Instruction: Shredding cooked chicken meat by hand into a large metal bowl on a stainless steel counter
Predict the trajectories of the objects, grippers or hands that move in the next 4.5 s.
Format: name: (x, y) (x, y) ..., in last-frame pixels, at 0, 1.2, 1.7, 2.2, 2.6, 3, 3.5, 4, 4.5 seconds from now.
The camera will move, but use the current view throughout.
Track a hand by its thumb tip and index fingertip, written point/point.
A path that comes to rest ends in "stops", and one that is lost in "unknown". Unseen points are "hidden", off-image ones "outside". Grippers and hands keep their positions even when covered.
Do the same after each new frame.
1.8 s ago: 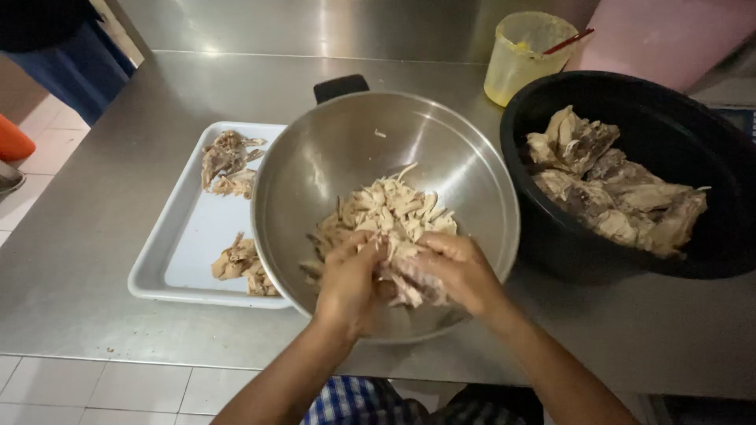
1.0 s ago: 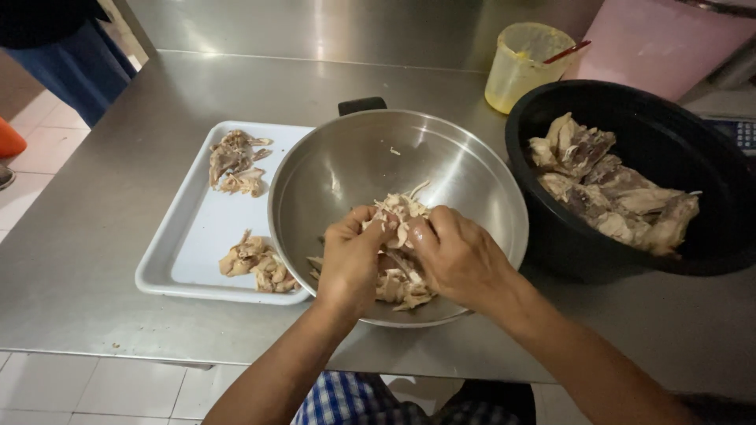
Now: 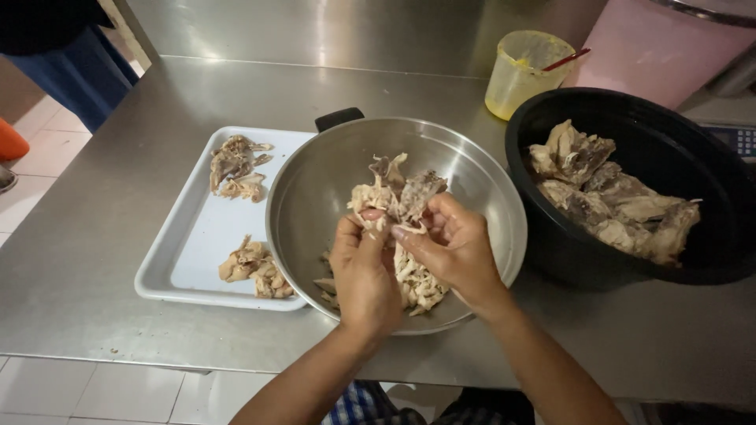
bony cooked chicken piece: (396, 198) (393, 223) (393, 225) (384, 221) (418, 247) (412, 224) (409, 235) stops
left hand: (381, 219)/(375, 217) (367, 207)/(371, 202) (363, 210)/(365, 202) (359, 206)/(359, 196) (378, 199)/(390, 198) (361, 204)/(379, 197) (385, 209)/(389, 209) (418, 224)/(402, 207) (378, 217)/(383, 213)
right hand: (393, 232)/(408, 221) (440, 203)/(434, 197) (457, 205)/(457, 205) (445, 206)/(440, 200) (418, 231)/(393, 217) (416, 229)/(411, 207) stops

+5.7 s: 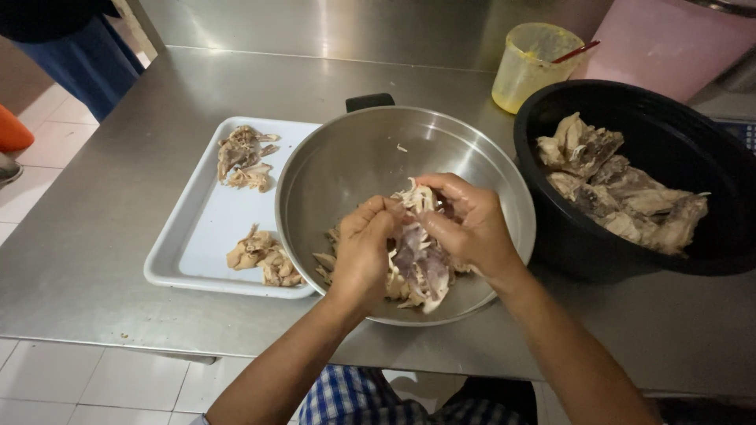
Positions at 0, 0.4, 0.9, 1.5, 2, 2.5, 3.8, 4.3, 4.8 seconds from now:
bony cooked chicken piece: (419, 246) (416, 252) (416, 243) (423, 251) (424, 255) (420, 260) (393, 211) (413, 232) (418, 223)
left hand: (401, 209)/(409, 222) (405, 220)/(413, 230) (403, 210)/(410, 213) (407, 215)/(413, 221) (407, 217)/(414, 225) (411, 219)/(416, 230) (353, 181)/(355, 185) (405, 203)/(405, 202) (396, 210)/(398, 209)
right hand: (421, 217)/(413, 182) (424, 218)/(421, 202) (413, 224)/(406, 185) (423, 219)/(411, 191) (431, 192)/(417, 184) (429, 226)/(413, 211) (422, 205)/(407, 168) (413, 236)/(406, 198) (402, 269)/(396, 190)

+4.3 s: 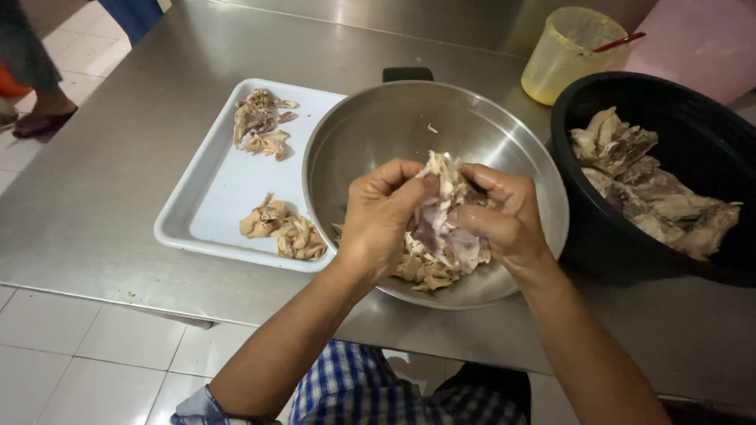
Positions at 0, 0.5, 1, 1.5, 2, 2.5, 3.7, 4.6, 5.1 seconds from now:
bony cooked chicken piece: (446, 215) (450, 206) (454, 198) (473, 206) (476, 212) (469, 206) (467, 203) (480, 203) (460, 211)
left hand: (444, 183)/(443, 183) (428, 191)/(428, 190) (422, 173)/(433, 171) (457, 203)/(460, 181) (456, 200)/(448, 197) (443, 191)/(439, 188) (450, 170)/(447, 183) (417, 185)/(425, 203) (446, 188)/(444, 200)
right hand: (444, 219)/(440, 179) (430, 252)/(430, 170) (462, 258)/(436, 204) (520, 255)/(461, 218) (520, 242)/(456, 218) (483, 223)/(460, 211) (490, 252)/(467, 212) (490, 267)/(467, 223) (494, 259)/(468, 219)

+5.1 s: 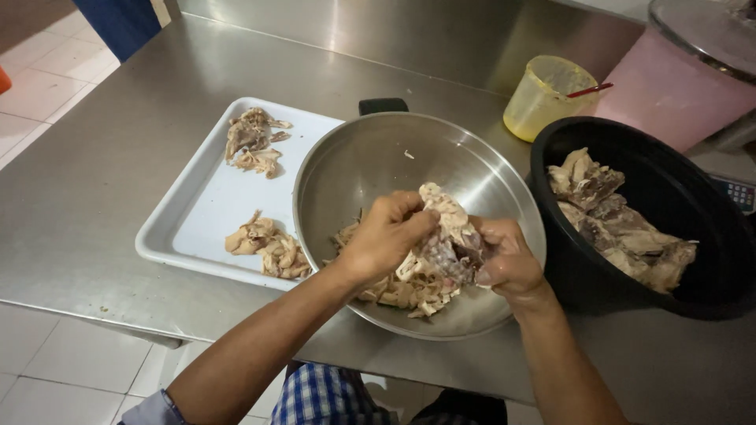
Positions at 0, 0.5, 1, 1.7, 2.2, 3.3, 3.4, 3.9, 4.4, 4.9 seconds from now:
bony cooked chicken piece: (449, 236) (452, 241) (477, 234) (481, 232) (460, 219) (458, 220) (459, 223) (460, 230) (459, 233) (445, 217)
left hand: (436, 214)/(434, 225) (441, 225)/(433, 241) (441, 242)/(458, 178) (438, 232)/(447, 215) (429, 222)/(433, 211) (412, 233)/(410, 198) (418, 249)/(430, 194) (437, 241)/(441, 223) (439, 233)/(437, 231) (426, 223)/(429, 219)
right hand: (480, 284)/(456, 245) (477, 291)/(461, 268) (517, 240)/(458, 224) (500, 211)/(471, 210) (447, 242)/(454, 211) (452, 243)/(469, 225) (444, 248)/(459, 226) (478, 244)/(466, 217) (467, 239)/(453, 221) (483, 214)/(489, 225)

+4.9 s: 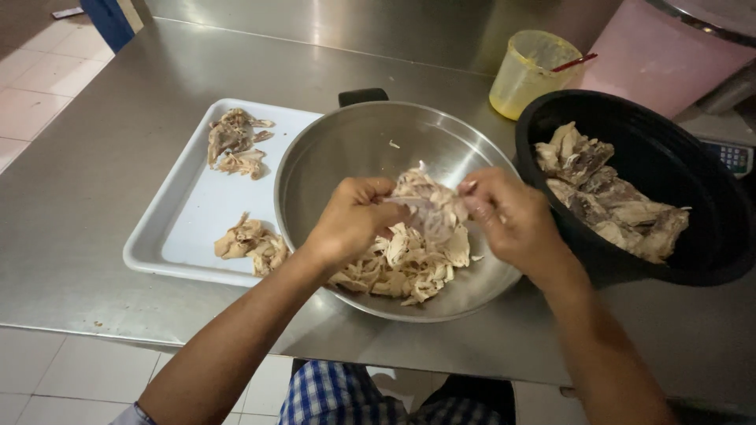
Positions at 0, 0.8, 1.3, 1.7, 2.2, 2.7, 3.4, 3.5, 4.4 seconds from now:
bony cooked chicken piece: (428, 205) (430, 218) (418, 213) (402, 199) (232, 67) (220, 135) (196, 149) stops
left hand: (410, 214)/(413, 208) (417, 216)/(412, 221) (417, 219)/(407, 227) (388, 195)/(390, 195) (217, 85)/(225, 93) (206, 137)/(216, 136) (297, 249)/(301, 249) (286, 230)/(297, 224) (268, 249)/(272, 242)
right hand: (466, 199)/(473, 209) (451, 210)/(445, 210) (431, 219)/(419, 200) (414, 197)/(434, 199) (440, 189)/(444, 199) (437, 203)/(457, 222) (431, 222)/(439, 225) (431, 223)/(439, 230) (435, 227)/(442, 234)

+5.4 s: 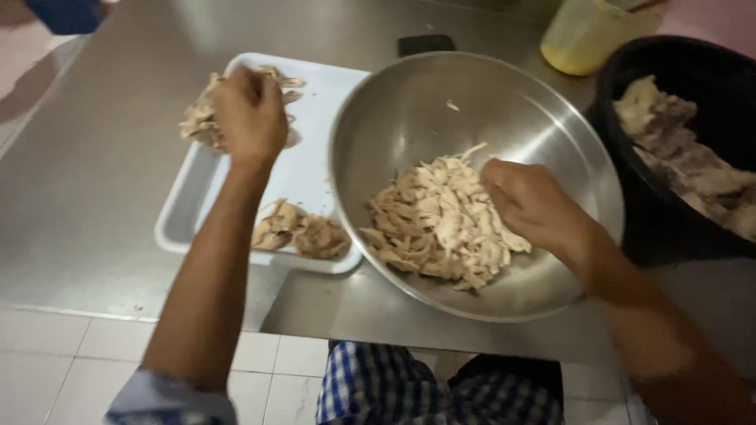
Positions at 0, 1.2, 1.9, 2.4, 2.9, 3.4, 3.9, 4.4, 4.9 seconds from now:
pale boneless chicken chunk: hidden (489, 157) (474, 145) (456, 137) (498, 139) (498, 141) (516, 156) (528, 165) (533, 178)
left hand: (265, 81)/(264, 91) (464, 122)/(449, 139) (468, 156)/(464, 149) (462, 150)/(463, 140) (494, 145)/(482, 133) (479, 142)/(473, 134) (479, 142)/(482, 133) (496, 165)/(504, 148) (514, 181)/(507, 177)
right hand: (489, 186)/(484, 188) (491, 158)/(487, 160) (488, 161)/(484, 153) (473, 259)/(470, 255) (515, 201)/(521, 197) (514, 173)/(514, 161) (539, 165)/(541, 148) (524, 175)/(518, 163) (523, 188)/(526, 186)

